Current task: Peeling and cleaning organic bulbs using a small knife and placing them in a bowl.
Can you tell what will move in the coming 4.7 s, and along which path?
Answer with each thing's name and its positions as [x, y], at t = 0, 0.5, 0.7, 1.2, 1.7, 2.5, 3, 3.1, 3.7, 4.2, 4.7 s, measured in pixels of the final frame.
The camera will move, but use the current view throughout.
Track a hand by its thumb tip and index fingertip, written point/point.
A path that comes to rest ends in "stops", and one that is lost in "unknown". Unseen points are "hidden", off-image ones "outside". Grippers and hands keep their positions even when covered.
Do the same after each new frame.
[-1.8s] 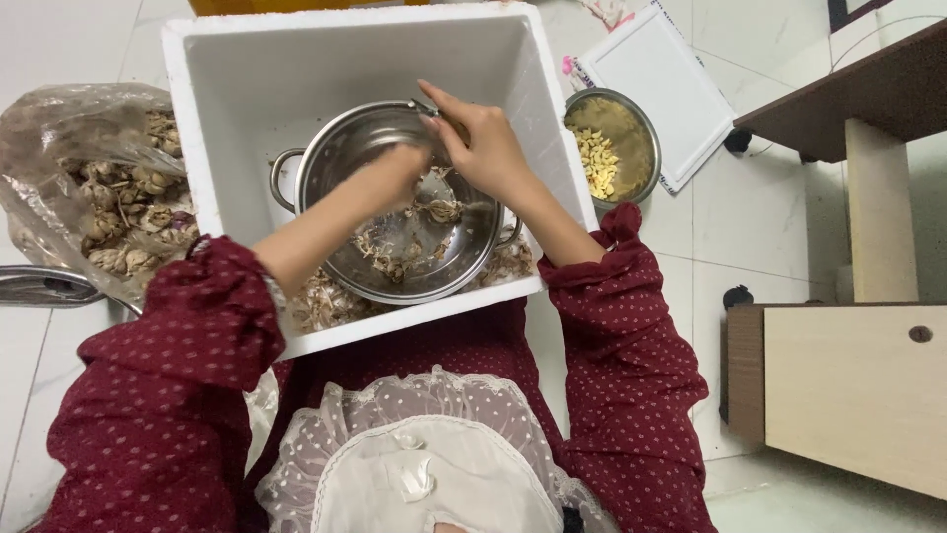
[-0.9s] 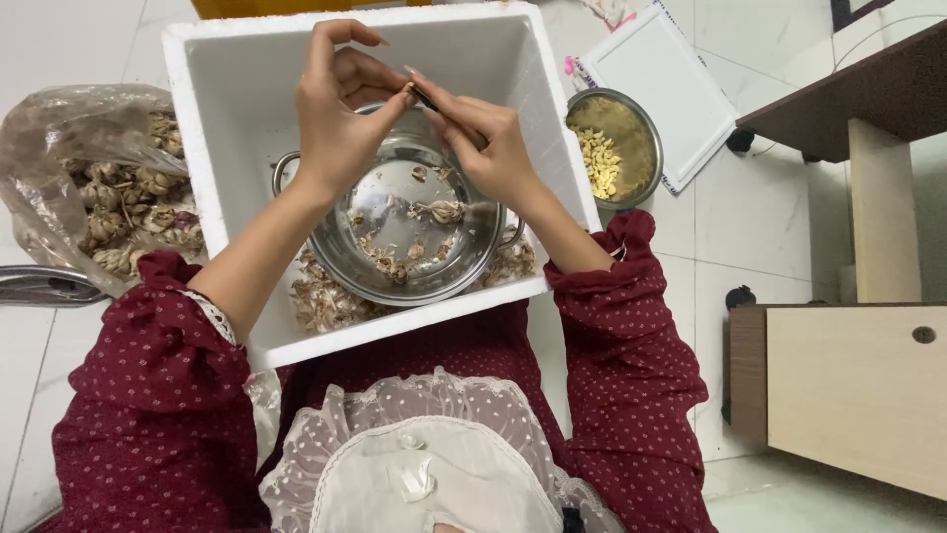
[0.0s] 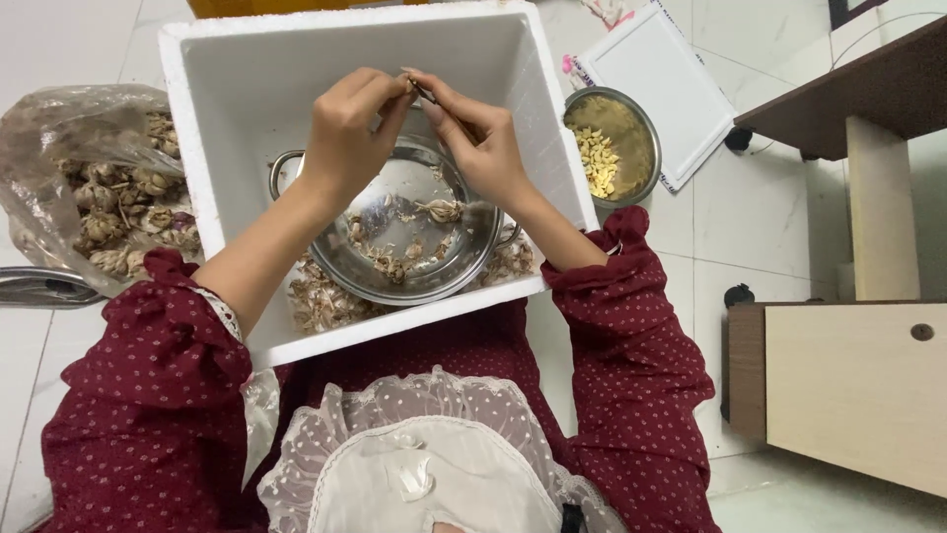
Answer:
small wooden-handled knife: [441, 107] [443, 108] [445, 108] [440, 105] [461, 79] [424, 101] [426, 99] [424, 99] [422, 103] [431, 93] [421, 103]
left hand: [409, 91]/[407, 93] [418, 93]/[414, 88] [420, 100]/[412, 96] [420, 93]/[419, 93] [395, 59]/[407, 68] [397, 65]/[399, 99] [397, 64]/[399, 98] [394, 62]/[397, 97] [394, 66]/[399, 95] stops
right hand: [426, 110]/[414, 73] [436, 105]/[421, 73] [440, 104]/[423, 74] [434, 105]/[419, 72] [462, 87]/[453, 52] [436, 112]/[416, 72] [428, 109]/[417, 66] [432, 113]/[416, 69] [431, 114]/[414, 75] [427, 103]/[420, 56] [417, 112]/[409, 64]

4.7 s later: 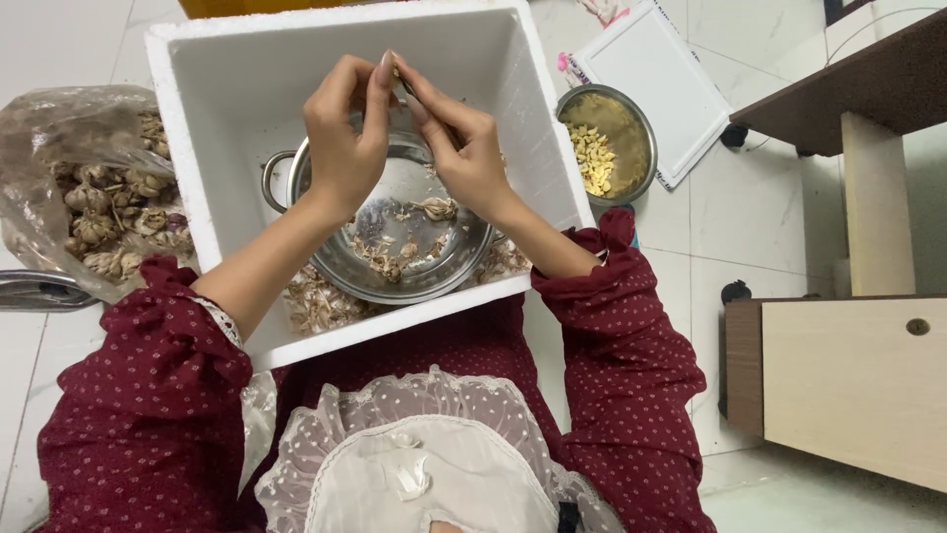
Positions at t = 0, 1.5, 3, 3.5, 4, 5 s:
left hand: [388, 69]/[390, 98] [381, 59]/[392, 86] [387, 66]/[398, 91] [392, 60]/[399, 77] [390, 52]/[395, 83] [391, 57]/[404, 78]
right hand: [411, 110]/[403, 61] [415, 104]/[401, 53] [423, 100]/[403, 57] [416, 99]/[407, 53] [413, 102]/[402, 58] [425, 93]/[413, 47]

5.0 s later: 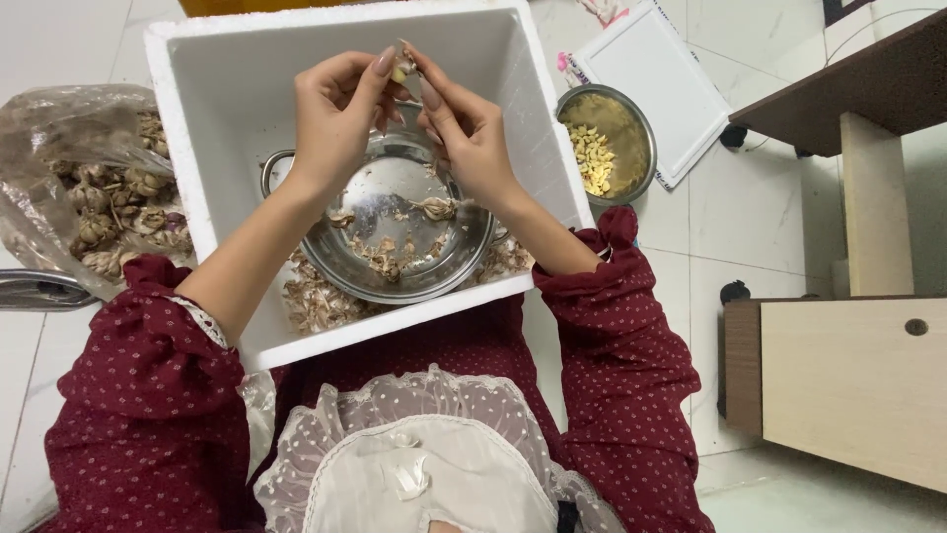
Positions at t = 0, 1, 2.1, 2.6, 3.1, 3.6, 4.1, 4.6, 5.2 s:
small wooden-handled knife: [423, 89] [423, 96] [427, 89] [421, 92] [420, 91] [423, 92] [425, 90] [427, 93] [470, 95]
garlic clove: [401, 70] [399, 71] [377, 56] [377, 55] [377, 54] [377, 55] [378, 56] [377, 56] [401, 77]
left hand: [391, 56]/[404, 77] [392, 57]/[398, 77] [370, 41]/[376, 63] [368, 39]/[375, 63] [368, 38]/[374, 64] [367, 38]/[373, 64] [369, 38]/[374, 65] [370, 38]/[375, 65] [398, 62]/[399, 82]
right hand: [425, 92]/[413, 46] [419, 99]/[405, 55] [430, 89]/[409, 55] [421, 102]/[407, 65] [418, 106]/[409, 67] [419, 106]/[411, 67] [421, 104]/[414, 59] [418, 101]/[413, 47] [435, 86]/[440, 114]

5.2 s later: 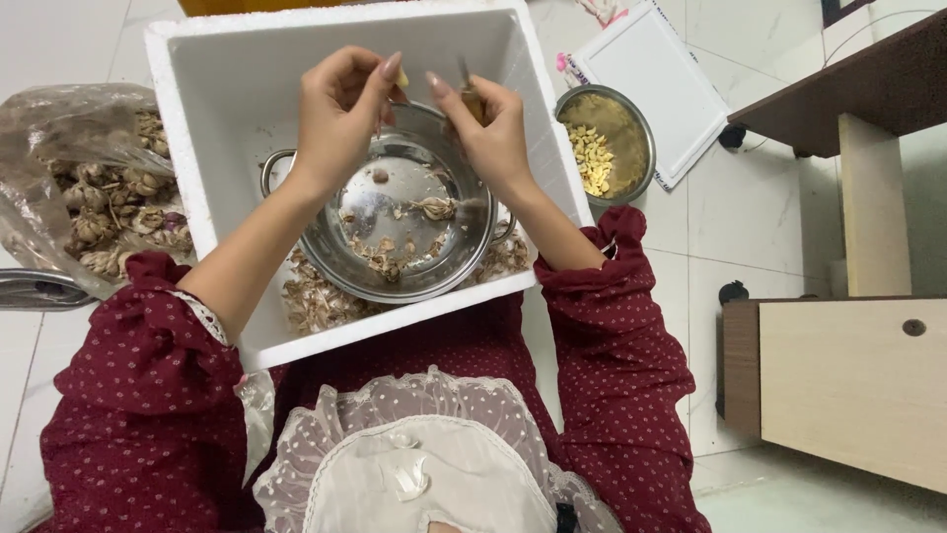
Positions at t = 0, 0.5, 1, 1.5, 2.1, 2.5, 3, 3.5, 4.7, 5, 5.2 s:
small wooden-handled knife: [471, 95] [470, 99] [709, 70] [703, 58] [406, 73] [464, 66] [434, 75] [437, 78] [432, 78] [432, 75] [435, 70]
garlic clove: [401, 77] [421, 87] hidden hidden hidden hidden hidden hidden hidden hidden hidden
partial garlic bulb: [436, 209] [436, 209] [436, 209] [442, 206] [428, 178] [398, 95] [392, 75] [398, 80] [399, 98] stops
left hand: [398, 62]/[399, 82] [417, 74]/[437, 104] [433, 184]/[434, 154] [421, 221]/[438, 196] [412, 207]/[434, 179] [418, 123]/[405, 59] [413, 104]/[400, 29] [416, 114]/[402, 92] [425, 119]/[414, 119] [426, 117]/[409, 115] [431, 115]/[405, 113]
right hand: [435, 86]/[440, 114] [432, 96]/[429, 77] [676, 50]/[691, 46] [676, 42]/[679, 26] [385, 75]/[374, 50] [421, 59]/[430, 36] [392, 78]/[437, 109] [399, 83]/[458, 102] [391, 75]/[447, 108] [388, 72]/[430, 111] [396, 63]/[445, 101]

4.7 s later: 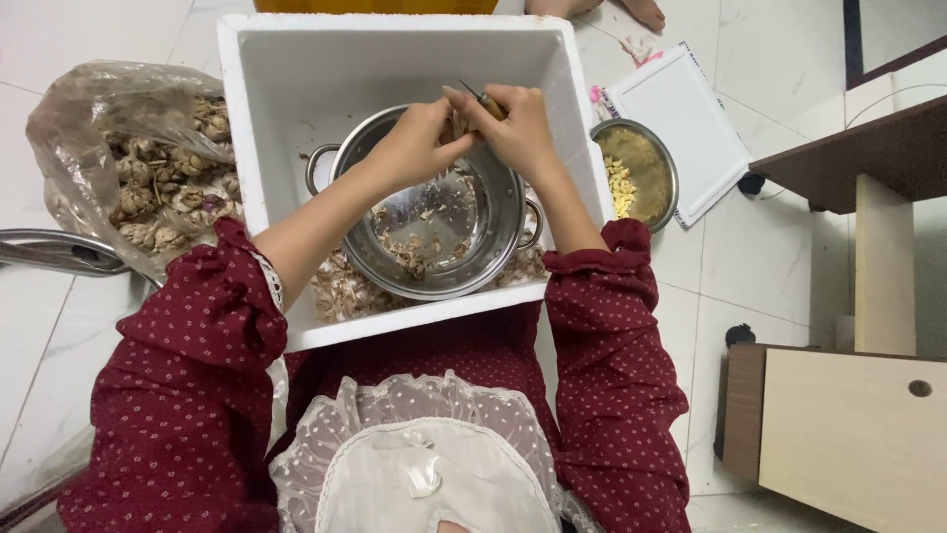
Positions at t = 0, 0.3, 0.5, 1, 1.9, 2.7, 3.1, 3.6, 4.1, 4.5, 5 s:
small wooden-handled knife: [487, 102] [487, 99] [491, 96] [508, 84] [495, 92] [498, 89] [504, 84] [495, 90] [490, 95] stops
partial garlic bulb: [459, 118] [455, 117] [458, 113] [451, 156] [438, 205] stops
left hand: [473, 139]/[462, 137] [473, 137]/[457, 133] [479, 136]/[455, 131] [462, 191]/[447, 162] [435, 220]/[425, 204] [474, 118]/[466, 102] [455, 107]/[452, 103] [456, 98]/[444, 103] [456, 108]/[456, 109] [443, 114]/[442, 125] [458, 123]/[443, 137]
right hand: [450, 96]/[496, 131] [448, 93]/[480, 132] [457, 86]/[496, 124] [470, 78]/[485, 92] [462, 91]/[466, 90] [463, 84]/[475, 98] [469, 76]/[475, 97] [456, 91]/[463, 78] [458, 89]/[483, 111] [456, 97]/[478, 111] [469, 98]/[474, 107]

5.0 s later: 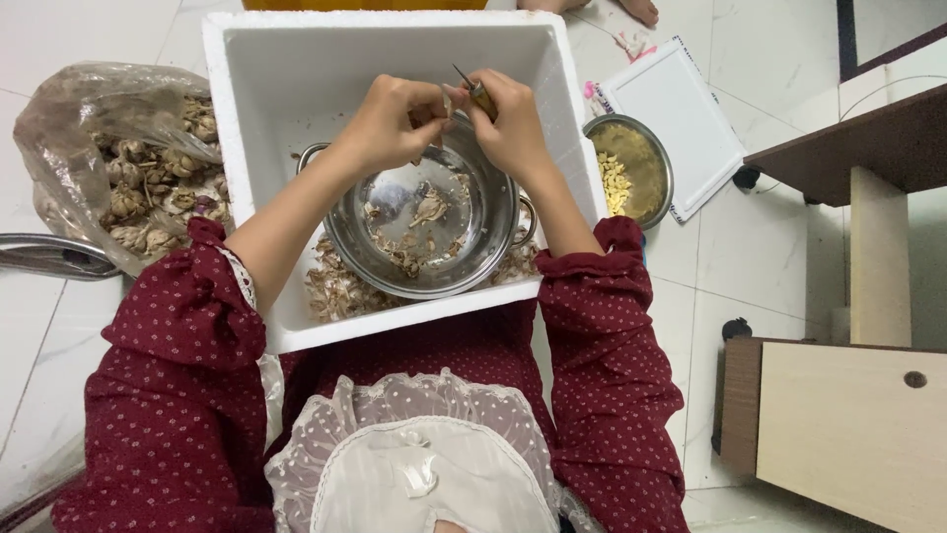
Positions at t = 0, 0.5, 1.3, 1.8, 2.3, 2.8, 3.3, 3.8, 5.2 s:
garlic clove: [447, 101] [457, 98] [438, 69] stops
left hand: [449, 120]/[434, 134] [455, 113]/[447, 123] [448, 73]/[433, 85] [450, 74]/[436, 87] [447, 84]/[434, 91] [446, 75]/[429, 87] [450, 72]/[432, 86] stops
right hand: [459, 95]/[465, 104] [454, 80]/[469, 101] [459, 80]/[451, 35] [452, 90]/[442, 46] [450, 91]/[443, 55] [450, 86]/[487, 76] [465, 74]/[484, 52] [464, 75]/[509, 4] [465, 83]/[497, 118]

